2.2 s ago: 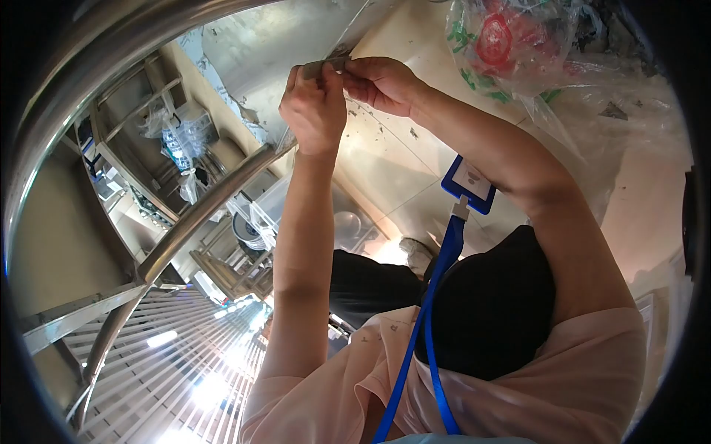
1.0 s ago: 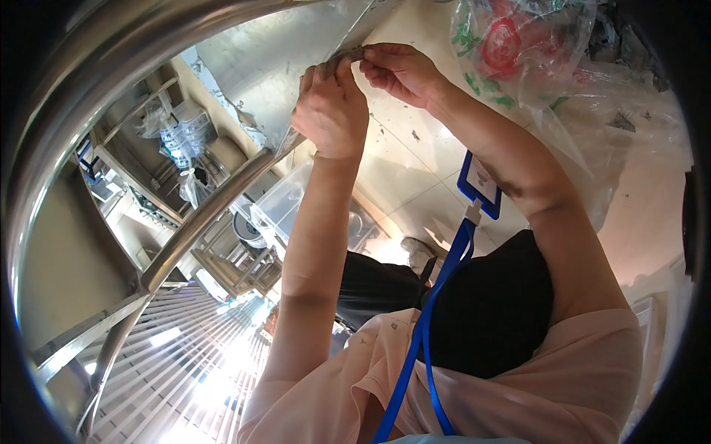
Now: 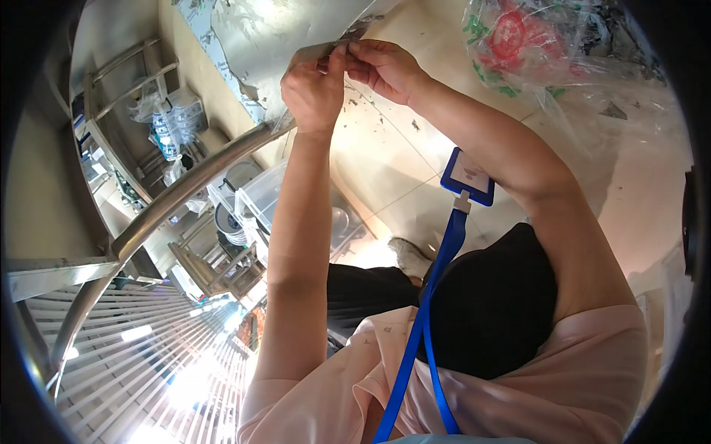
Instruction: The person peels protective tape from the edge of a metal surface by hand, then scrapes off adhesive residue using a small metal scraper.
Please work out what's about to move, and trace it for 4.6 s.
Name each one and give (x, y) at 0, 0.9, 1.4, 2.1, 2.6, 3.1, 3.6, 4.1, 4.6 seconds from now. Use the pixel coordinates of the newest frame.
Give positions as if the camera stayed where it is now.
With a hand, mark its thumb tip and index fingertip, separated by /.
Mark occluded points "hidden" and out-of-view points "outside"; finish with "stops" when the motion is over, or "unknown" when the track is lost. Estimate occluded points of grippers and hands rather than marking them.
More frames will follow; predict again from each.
small metal scraper blade: (328, 50) (340, 41) (342, 47) (353, 33) (356, 31) (365, 25) (369, 22) (359, 70) (348, 70)
left hand: (337, 51)/(331, 57) (353, 38)/(345, 50) (349, 46)/(348, 55) (356, 33)/(357, 39) (358, 30)/(358, 37) (372, 18)/(368, 30) (375, 23)/(364, 33) (356, 71)/(357, 77) (335, 66)/(343, 78)
right hand: (354, 43)/(344, 48) (367, 36)/(357, 41) (372, 39)/(365, 47) (379, 27)/(372, 33) (380, 26)/(375, 33) (383, 28)/(379, 33) (388, 40)/(375, 39) (376, 17)/(387, 10) (386, 14)/(394, 10)

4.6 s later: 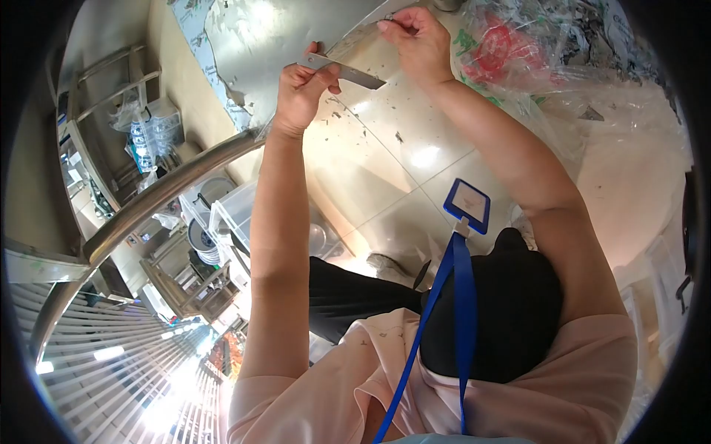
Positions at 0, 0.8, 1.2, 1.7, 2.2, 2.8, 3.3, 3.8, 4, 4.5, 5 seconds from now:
small metal scraper blade: (345, 72) (338, 68) (334, 63) (336, 64) (331, 66) (341, 41) (347, 35) (351, 34) (357, 32) (369, 27) (372, 20)
crumpled gray tape scrap: (388, 19) (423, 11) (412, 39) (400, 72) (389, 100) (391, 103) (391, 103) (391, 103) (391, 103) hidden hidden
left hand: (333, 67)/(339, 80) (321, 63)/(328, 74) (318, 59)/(325, 70) (317, 58)/(325, 70) (314, 58)/(321, 68) (348, 39)/(353, 51) (351, 32)/(349, 40) (355, 36)/(354, 46) (361, 33)/(358, 44) (379, 20)/(371, 28) (385, 22)/(373, 32)
right hand: (384, 23)/(392, 20) (417, 18)/(424, 13) (380, 117)/(369, 106) (363, 88)/(355, 66) (386, 101)/(378, 95) (374, 37)/(366, 41) (372, 37)/(364, 43) (376, 34)/(369, 40) (378, 32)/(373, 39) (385, 30)/(378, 37) (378, 31)/(374, 33)

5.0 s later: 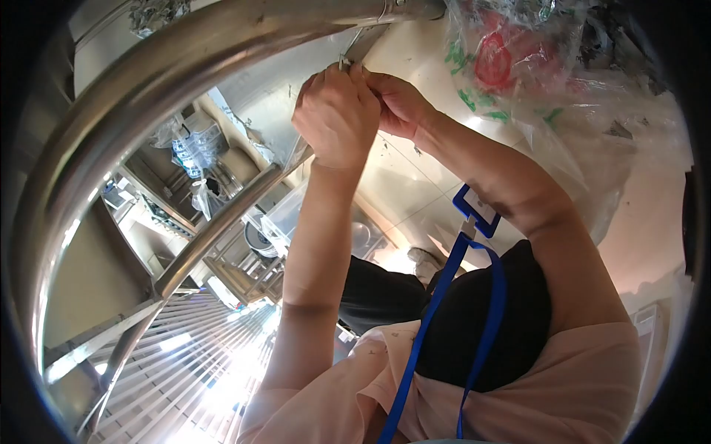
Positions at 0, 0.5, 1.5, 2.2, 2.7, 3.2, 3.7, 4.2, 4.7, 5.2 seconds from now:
small metal scraper blade: (344, 65) (320, 95) (344, 70) (319, 92) (336, 75) (342, 65) (329, 85) (342, 68) (364, 43) (384, 135)
left hand: (354, 72)/(345, 86) (322, 96)/(325, 98) (352, 65)/(345, 82) (324, 97)/(328, 98) (337, 82)/(338, 87) (348, 69)/(344, 80) (338, 88)/(338, 99) (352, 71)/(348, 84) (376, 42)/(385, 57) (371, 134)/(352, 111)
right hand: (358, 70)/(353, 74) (345, 82)/(339, 89) (359, 66)/(352, 73) (344, 80)/(338, 88) (357, 67)/(352, 77) (360, 64)/(357, 74) (356, 73)/(345, 82) (364, 63)/(359, 70) (394, 30)/(389, 38) (390, 113)/(395, 117)

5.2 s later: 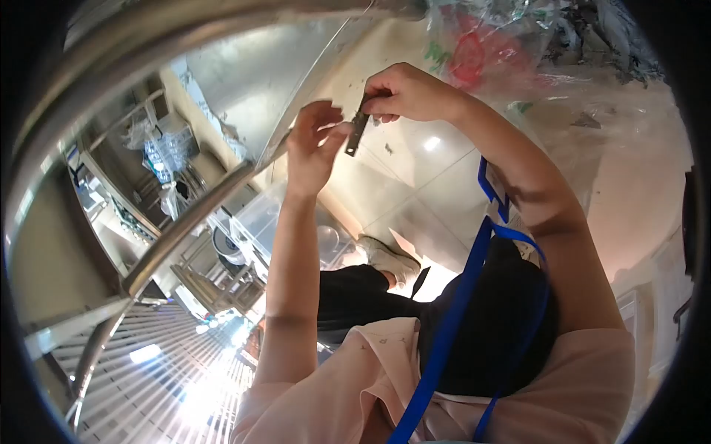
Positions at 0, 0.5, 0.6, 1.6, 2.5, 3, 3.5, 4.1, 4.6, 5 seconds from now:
small metal scraper blade: (359, 125) (356, 156) (346, 132) (322, 71) (324, 75) (324, 69) (311, 71) (318, 57) (327, 50) (320, 52)
left hand: (347, 123)/(329, 102) (310, 139)/(324, 141) (324, 144)/(326, 142) (329, 66)/(336, 75) (331, 72)/(332, 77) (330, 68)/(332, 74) (305, 73)/(316, 79) (319, 55)/(328, 59) (330, 48)/(328, 61) (326, 51)/(320, 62)
right hand: (366, 103)/(370, 109) (365, 138)/(376, 140) (366, 107)/(367, 113) (349, 57)/(339, 63) (338, 63)/(331, 69) (343, 58)/(337, 66) (340, 56)/(334, 65) (347, 48)/(342, 58) stops

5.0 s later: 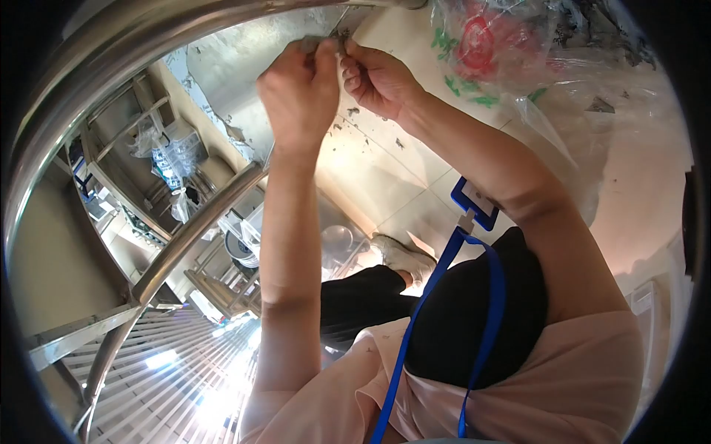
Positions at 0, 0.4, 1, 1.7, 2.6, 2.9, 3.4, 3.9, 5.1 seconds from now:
small metal scraper blade: (321, 44) (323, 44) (293, 68) (266, 94) (266, 94) (264, 94) (266, 92) (274, 101) (328, 77)
left hand: (327, 42)/(322, 55) (326, 47)/(323, 60) (346, 32)/(334, 51) (249, 96)/(255, 100) (251, 96)/(256, 99) (250, 96)/(254, 100) (249, 95)/(256, 97) (257, 101)/(266, 103) (337, 73)/(337, 73)
right hand: (352, 41)/(347, 53) (349, 38)/(346, 49) (355, 39)/(344, 47) (339, 38)/(355, 22) (363, 37)/(371, 25) (380, 52)/(380, 46) (372, 151)/(372, 142) (346, 50)/(348, 46) (351, 52)/(343, 54)

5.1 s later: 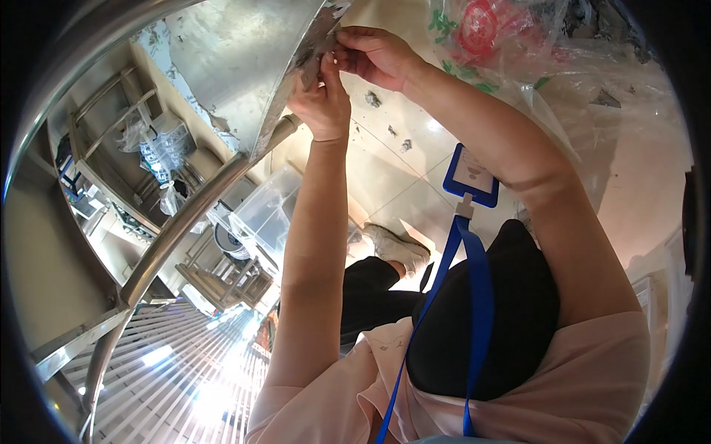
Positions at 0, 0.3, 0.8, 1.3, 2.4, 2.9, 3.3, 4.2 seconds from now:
small metal scraper blade: (317, 61) (316, 59) (317, 63) (315, 57) (310, 29) (324, 21) (318, 39) (305, 30)
left hand: (326, 56)/(326, 56) (326, 51)/(325, 54) (328, 48)/(329, 55) (321, 50)/(330, 56) (323, 23)/(326, 40) (345, 5)/(341, 23) (337, 26)/(346, 43) (319, 21)/(327, 35)
right hand: (342, 34)/(333, 36) (341, 34)/(332, 35) (341, 34)/(333, 40) (340, 36)/(333, 41) (344, 25)/(339, 31) (359, 13)/(353, 20) (359, 23)/(352, 29) (350, 16)/(342, 22)

